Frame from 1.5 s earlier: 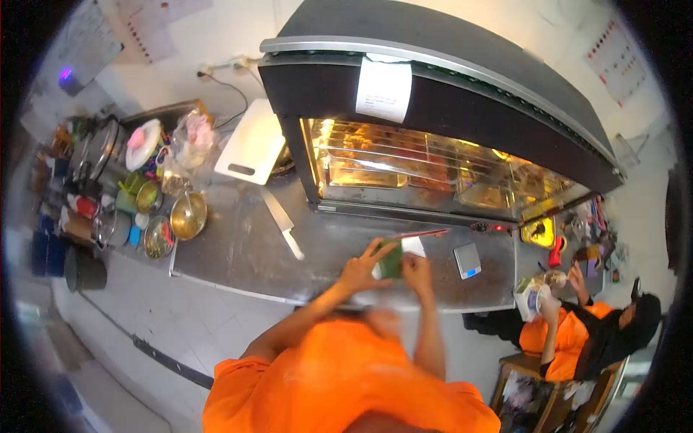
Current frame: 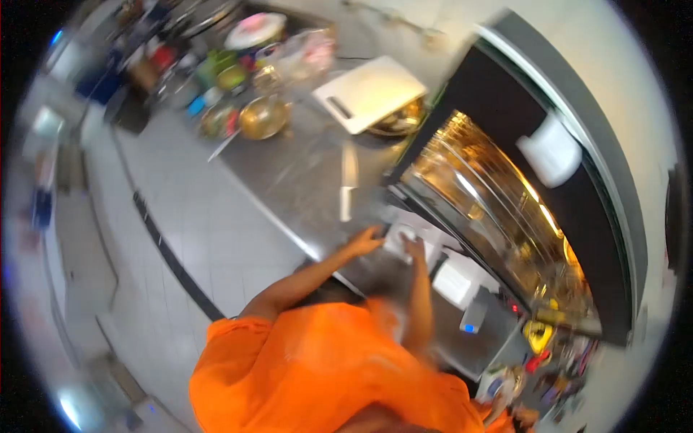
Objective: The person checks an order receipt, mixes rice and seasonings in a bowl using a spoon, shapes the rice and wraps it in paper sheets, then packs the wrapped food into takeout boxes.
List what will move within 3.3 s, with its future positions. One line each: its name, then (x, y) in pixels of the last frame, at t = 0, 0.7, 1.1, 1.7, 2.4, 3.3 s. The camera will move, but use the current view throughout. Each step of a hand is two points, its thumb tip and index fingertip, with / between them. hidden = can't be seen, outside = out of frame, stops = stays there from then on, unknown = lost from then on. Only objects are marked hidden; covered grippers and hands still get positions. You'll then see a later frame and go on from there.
round metal pot lid: (173, 80) (173, 80) (173, 80) (183, 64) (258, 71) (265, 79)
left hand: (384, 243)/(378, 229) (198, 183)/(203, 180) (151, 185)/(154, 184) (137, 149)/(141, 150) (149, 130)/(153, 133) (149, 114)/(151, 117)
right hand: (398, 234)/(415, 239) (250, 178)/(255, 179) (167, 89)/(172, 89) (182, 55)/(186, 56) (261, 68)/(259, 72) (273, 73)/(270, 76)

